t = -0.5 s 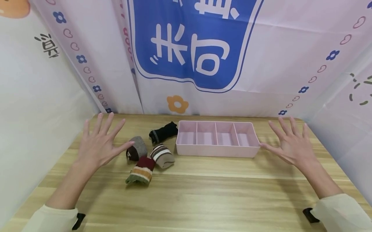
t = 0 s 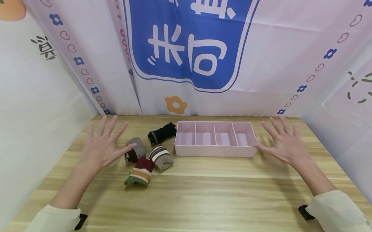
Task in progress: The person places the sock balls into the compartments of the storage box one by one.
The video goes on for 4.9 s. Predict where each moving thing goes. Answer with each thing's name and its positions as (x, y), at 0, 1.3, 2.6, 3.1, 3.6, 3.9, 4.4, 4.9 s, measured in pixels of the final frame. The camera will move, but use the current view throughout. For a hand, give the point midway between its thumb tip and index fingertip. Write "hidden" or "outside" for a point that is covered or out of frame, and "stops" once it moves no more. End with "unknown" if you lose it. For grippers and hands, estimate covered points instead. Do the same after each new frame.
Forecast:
gray and dark brown sock ball: (135, 150) (135, 150) (136, 149) (136, 149) (135, 147) (136, 145) (142, 141) (148, 140)
left hand: (126, 133) (136, 137) (135, 145) (135, 147) (134, 146) (134, 144) (140, 139) (145, 138)
right hand: (254, 133) (242, 133) stops

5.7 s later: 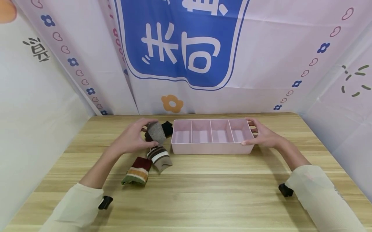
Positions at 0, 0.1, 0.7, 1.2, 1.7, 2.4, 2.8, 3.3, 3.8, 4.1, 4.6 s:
gray and dark brown sock ball: (155, 133) (158, 133) (169, 129) (178, 128) (180, 125) (191, 125) (196, 125) (201, 126) (201, 126) (204, 124) (207, 124)
left hand: (153, 132) (155, 131) (168, 127) (176, 126) (178, 124) (188, 123) (193, 123) (198, 123) (198, 124) (201, 122) (204, 122)

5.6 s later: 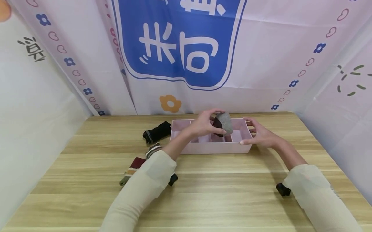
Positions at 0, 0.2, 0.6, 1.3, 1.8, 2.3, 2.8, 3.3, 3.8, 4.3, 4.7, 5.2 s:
gray and dark brown sock ball: (223, 124) (225, 124) (229, 125) (234, 126) (237, 125) (240, 127) (240, 130) (241, 132) stops
left hand: (220, 122) (221, 121) (226, 122) (231, 123) (233, 122) (236, 124) (237, 128) (237, 133) (235, 133) (223, 134) (204, 128) (176, 125)

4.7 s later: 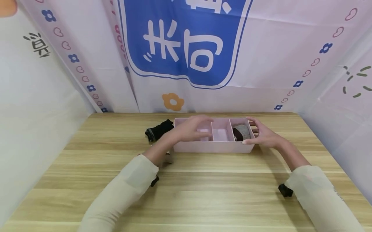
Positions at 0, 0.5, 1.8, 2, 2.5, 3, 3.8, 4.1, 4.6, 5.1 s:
black sock ball: (159, 130) (159, 130) (159, 130) (159, 129) (159, 129) (159, 129) (157, 128) (155, 127) (154, 122) (160, 121)
left hand: (207, 127) (179, 123) (151, 129) (152, 131) (153, 129) (153, 129) (151, 127) (148, 125) (147, 120) (152, 118)

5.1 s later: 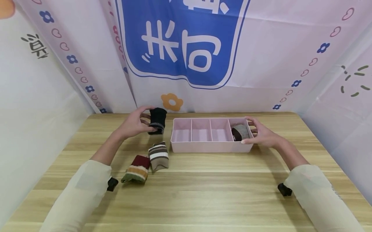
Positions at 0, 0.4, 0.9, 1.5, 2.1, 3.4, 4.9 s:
black sock ball: (158, 121) (163, 120) (170, 121) (181, 121) (192, 121) (208, 122) (219, 126)
left hand: (151, 118) (156, 118) (164, 118) (174, 118) (185, 118) (202, 120) (214, 124)

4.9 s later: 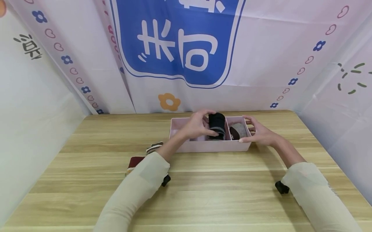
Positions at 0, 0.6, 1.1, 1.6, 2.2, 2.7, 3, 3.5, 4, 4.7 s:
left hand: (211, 124) (214, 125) (215, 128) (215, 128) (208, 128) (193, 128) (182, 130) (167, 132) (158, 136) (157, 149)

